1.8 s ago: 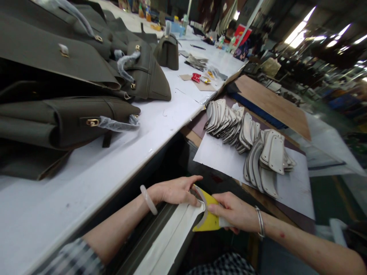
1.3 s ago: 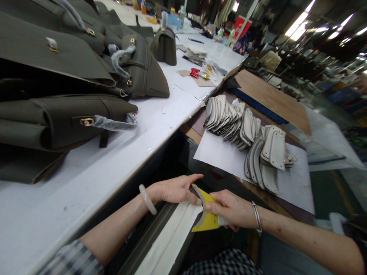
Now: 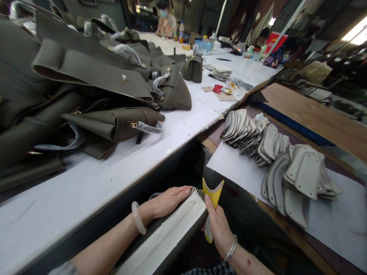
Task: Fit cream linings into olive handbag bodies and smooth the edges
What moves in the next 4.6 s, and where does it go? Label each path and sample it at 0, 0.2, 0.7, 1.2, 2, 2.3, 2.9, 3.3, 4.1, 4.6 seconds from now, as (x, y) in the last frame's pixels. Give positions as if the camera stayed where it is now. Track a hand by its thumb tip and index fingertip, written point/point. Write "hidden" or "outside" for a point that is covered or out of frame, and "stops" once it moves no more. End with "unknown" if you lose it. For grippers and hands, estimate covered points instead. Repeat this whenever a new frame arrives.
yellow scraper tool: (204, 195) (204, 190) (184, 181) (185, 186) (200, 185) (199, 186) (200, 187) (201, 188) (207, 203) (208, 182)
olive handbag body with cream lining: (166, 235) (169, 232) (175, 227) (173, 235) (177, 227) (178, 224) (178, 226) (180, 224) (167, 241) (165, 240)
left hand: (192, 190)/(198, 190) (192, 191)/(199, 192) (191, 190)/(198, 193) (192, 192)/(191, 206) (190, 190)/(189, 175) (192, 190)/(192, 190) (190, 192)/(188, 189) (190, 193)/(187, 194) (192, 191)/(192, 202) (191, 191)/(191, 200)

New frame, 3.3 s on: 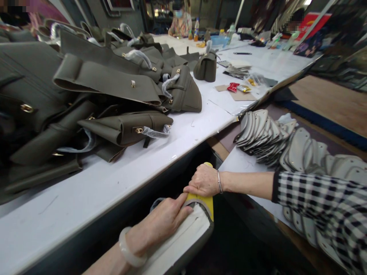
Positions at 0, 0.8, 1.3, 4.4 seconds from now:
yellow scraper tool: (206, 200) (212, 220) (215, 195) (110, 270)
olive handbag body with cream lining: (179, 241) (163, 258) (162, 255) hidden
left hand: (192, 207)/(191, 206) (193, 206)/(194, 216) (194, 205)/(193, 213) unknown
right hand: (184, 189)/(196, 189) (192, 199)/(205, 204) (207, 181)/(205, 194) outside/(106, 262)

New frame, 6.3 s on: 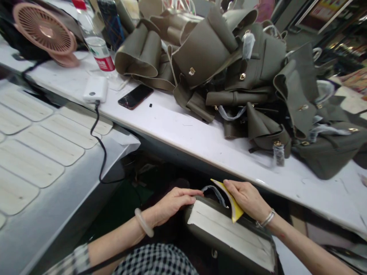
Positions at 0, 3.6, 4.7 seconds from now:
yellow scraper tool: (232, 201) (195, 234) (195, 239)
olive handbag body with cream lining: (229, 233) (237, 229) (237, 233)
left hand: (197, 201)/(205, 194) (190, 181)/(194, 180) (195, 212)/(202, 193)
right hand: (223, 181)/(233, 197) (202, 218)/(180, 219) (200, 221)/(183, 224)

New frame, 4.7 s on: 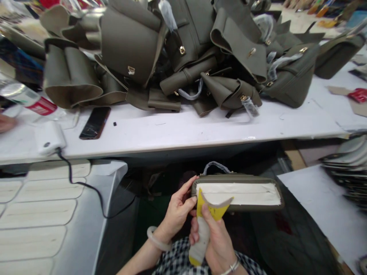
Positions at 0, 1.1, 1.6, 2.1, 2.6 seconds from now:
yellow scraper tool: (206, 219) (233, 232) (241, 223) (240, 222) (238, 220)
left hand: (197, 198)/(198, 177) (199, 206)/(196, 177) stops
right hand: (203, 203)/(193, 212) (219, 223)/(211, 215) (224, 216)/(219, 211) unknown

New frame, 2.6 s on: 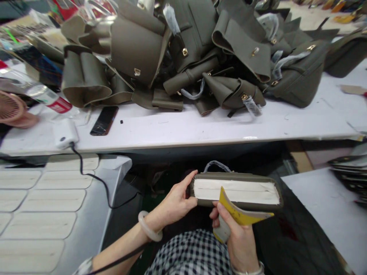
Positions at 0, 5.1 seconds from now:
yellow scraper tool: (234, 216) (290, 122)
olive handbag body with cream lining: (236, 192) (257, 226)
left hand: (196, 200)/(198, 171) (201, 187)/(196, 171)

